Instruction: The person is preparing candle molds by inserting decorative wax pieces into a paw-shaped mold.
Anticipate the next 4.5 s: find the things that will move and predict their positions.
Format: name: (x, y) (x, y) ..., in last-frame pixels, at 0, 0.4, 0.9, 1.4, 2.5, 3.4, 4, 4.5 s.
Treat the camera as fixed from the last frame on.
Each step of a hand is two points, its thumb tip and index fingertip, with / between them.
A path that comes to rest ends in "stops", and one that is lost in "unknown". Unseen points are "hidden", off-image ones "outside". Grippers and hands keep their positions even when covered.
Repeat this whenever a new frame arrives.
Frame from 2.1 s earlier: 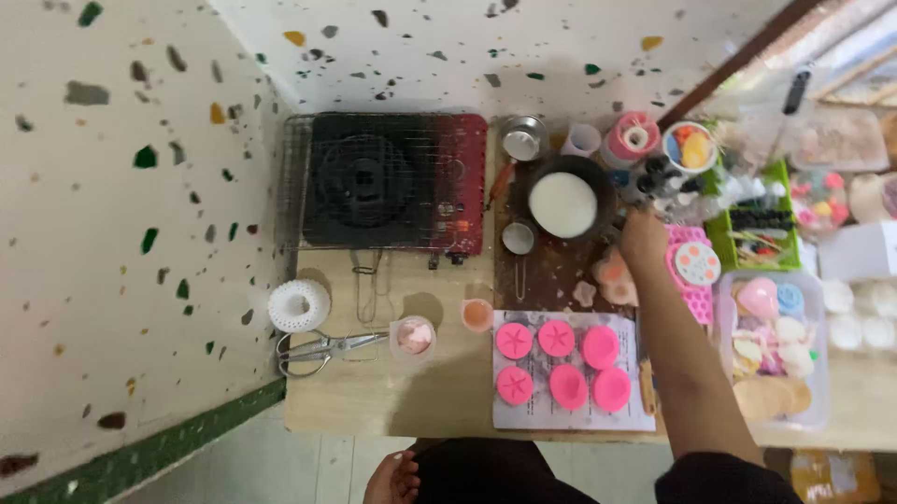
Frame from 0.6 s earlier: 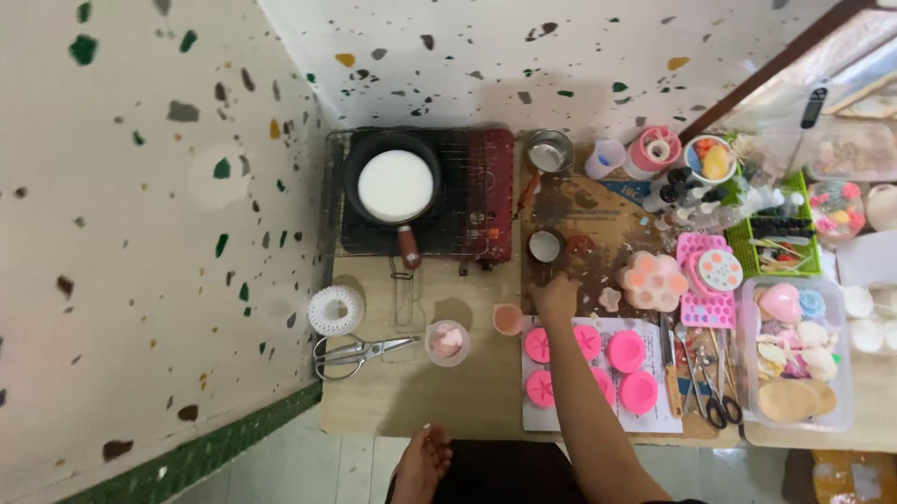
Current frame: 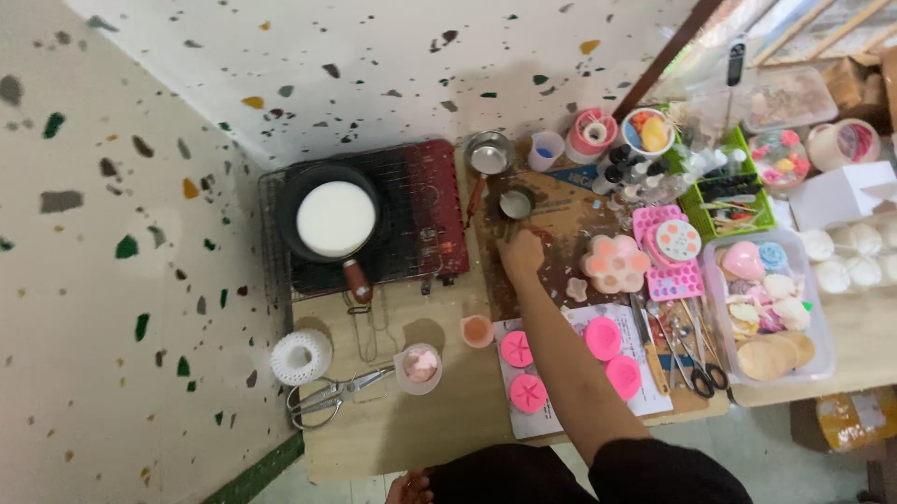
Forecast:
small metal measuring cup with wire handle: (514, 204) (504, 185) stops
small plastic cup with peach wax: (476, 330) (476, 330) (476, 330) (476, 330) (476, 330) (476, 330) (473, 325) (480, 311)
thin metal stirring tool: hidden hidden hidden hidden hidden (567, 325) (487, 323) (492, 311)
left hand: (406, 467)/(422, 465) (436, 435)/(451, 440) (523, 373)/(550, 377) (473, 405)/(479, 411) (463, 442)/(469, 445) (482, 360)/(467, 346) (487, 336)/(456, 314) (486, 323)/(467, 301)
right hand: (497, 240)/(517, 242) (541, 267)/(545, 252) (564, 455)/(558, 414) (695, 339)/(697, 334) (656, 365)/(664, 370) (588, 316)/(583, 311) (490, 327)/(487, 314) (496, 317)/(492, 301)

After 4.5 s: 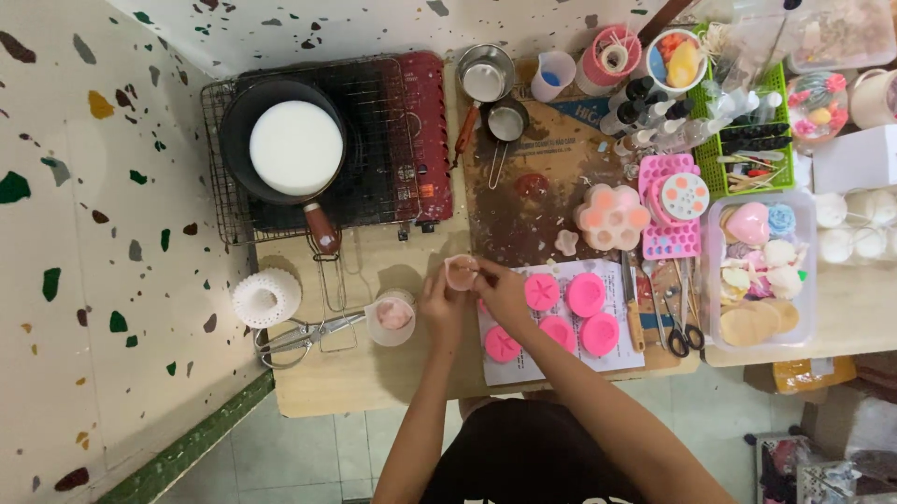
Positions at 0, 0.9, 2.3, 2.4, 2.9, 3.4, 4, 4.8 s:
small plastic cup with peach wax: (461, 272) (510, 248) (506, 252) (505, 251) (507, 254) (513, 260) stops
thin metal stirring tool: (474, 272) (522, 247) hidden hidden hidden (519, 246) stops
translucent paw-shaped silicone mold: (611, 217) (611, 217) (611, 217) (611, 217) (611, 217) (611, 217) (594, 224) (636, 311)
left hand: (466, 286)/(447, 260) (503, 282)/(485, 248) (494, 295)/(490, 252) (495, 295)/(491, 252) (492, 294)/(491, 254) (494, 293)/(491, 254) (467, 320)/(464, 296) (645, 354)/(619, 308)
right hand: (478, 278)/(475, 260) (522, 244)/(521, 235) (500, 249)/(504, 246) (503, 255)/(508, 254) (503, 257)/(504, 254) (541, 246)/(540, 212) (588, 240)/(634, 214) (675, 374)/(670, 341)

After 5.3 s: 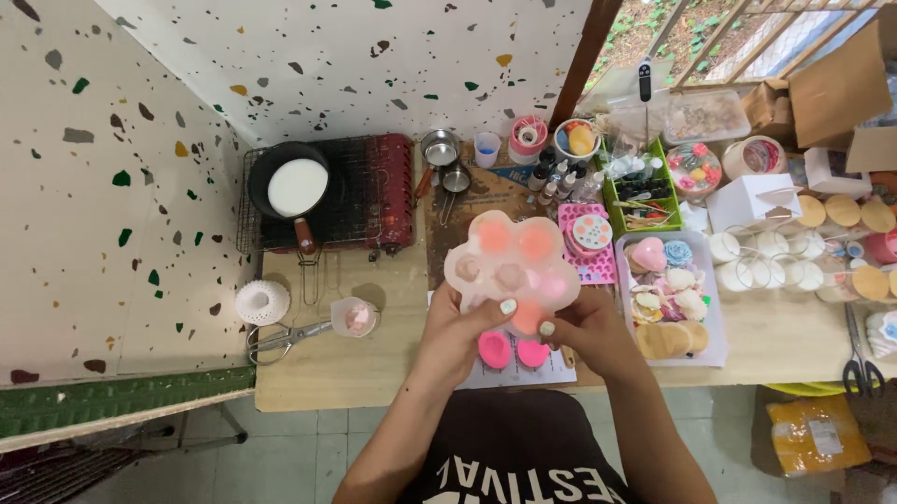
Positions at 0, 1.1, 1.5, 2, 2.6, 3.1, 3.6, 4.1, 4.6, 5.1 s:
translucent paw-shaped silicone mold: (510, 272) (561, 242) (629, 239) (734, 214) (755, 201) (710, 212) (698, 218) (690, 223) stops
orange wax rose: (527, 318) (561, 286) (614, 289) (705, 264) (728, 251) (711, 249) (701, 256) (686, 262) (681, 273) (690, 277)
left hand: (507, 303)/(499, 262) (565, 294)/(539, 229) (609, 287)/(604, 251) (696, 262)/(682, 230) (719, 256)/(698, 208) (701, 230)/(682, 205) (690, 240)/(672, 221) (666, 236)/(657, 220) (665, 242)/(658, 223) (668, 247)/(656, 226)
right hand: (544, 326)/(539, 312) (578, 272)/(567, 256) (639, 273)/(622, 257) (745, 248)/(710, 231) (761, 239)/(734, 222) (720, 259)/(713, 244) (715, 271)/(707, 252) (716, 272)/(697, 250) (712, 283)/(693, 262) (718, 284)/(693, 258)

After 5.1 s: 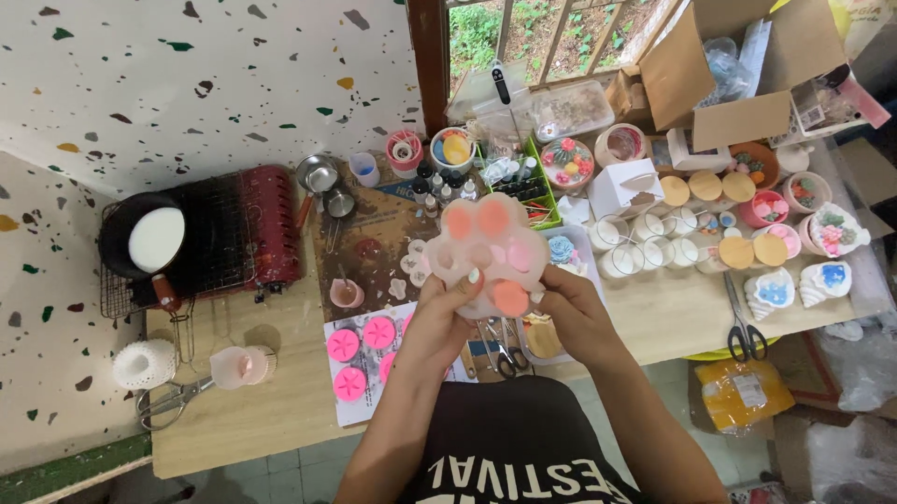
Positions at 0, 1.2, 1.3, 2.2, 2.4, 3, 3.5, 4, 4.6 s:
translucent paw-shaped silicone mold: (485, 256) (680, 316) (728, 338) outside outside outside outside outside outside
orange wax rose: (510, 297) (687, 360) (730, 384) hidden hidden outside outside outside outside
left hand: (475, 274)/(478, 248) (695, 355)/(695, 308) (733, 374)/(729, 325) outside outside outside outside outside outside
right hand: (539, 299)/(515, 276) (698, 378)/(705, 346) (741, 403)/(741, 364) outside outside outside outside outside outside

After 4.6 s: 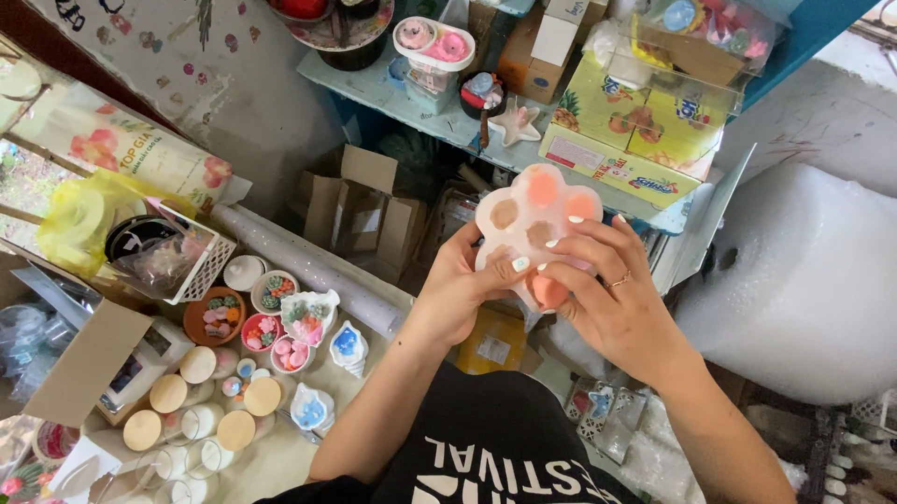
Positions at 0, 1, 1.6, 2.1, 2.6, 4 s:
translucent paw-shaped silicone mold: (540, 234) (530, 240) (480, 240) (465, 244) (426, 276) outside
orange wax rose: (549, 290) (556, 296) (628, 247) (582, 269) hidden hidden
left hand: (521, 261)/(517, 220) (510, 264)/(512, 237) (474, 273)/(457, 227) (462, 281)/(437, 233) (431, 322)/(395, 265) outside
right hand: (548, 297)/(550, 270) (557, 308)/(562, 275) (656, 265)/(622, 218) (610, 282)/(580, 244) (489, 305)/(479, 300) outside

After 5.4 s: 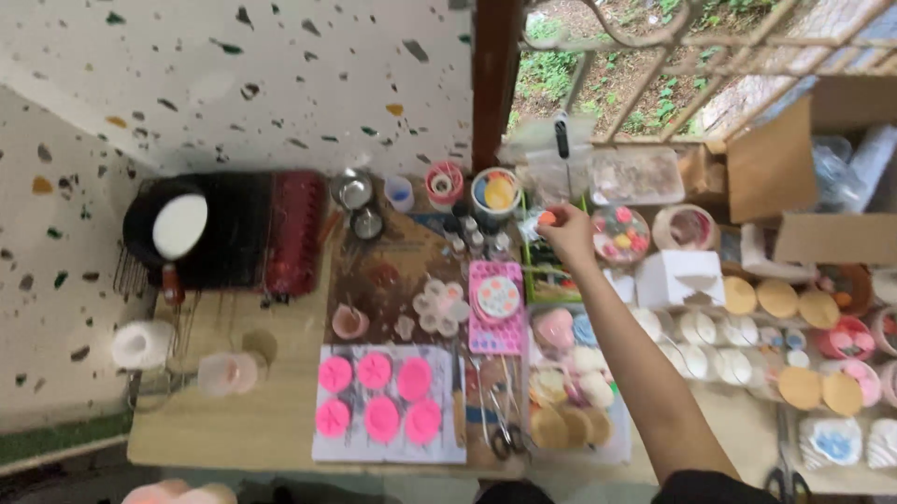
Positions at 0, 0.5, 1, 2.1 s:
translucent paw-shaped silicone mold: hidden hidden (350, 298) (489, 410)
orange wax rose: (547, 218) (497, 184) stops
right hand: (541, 224)/(548, 207) (496, 188)/(500, 175) (522, 196)/(525, 187) (507, 496)/(549, 463)

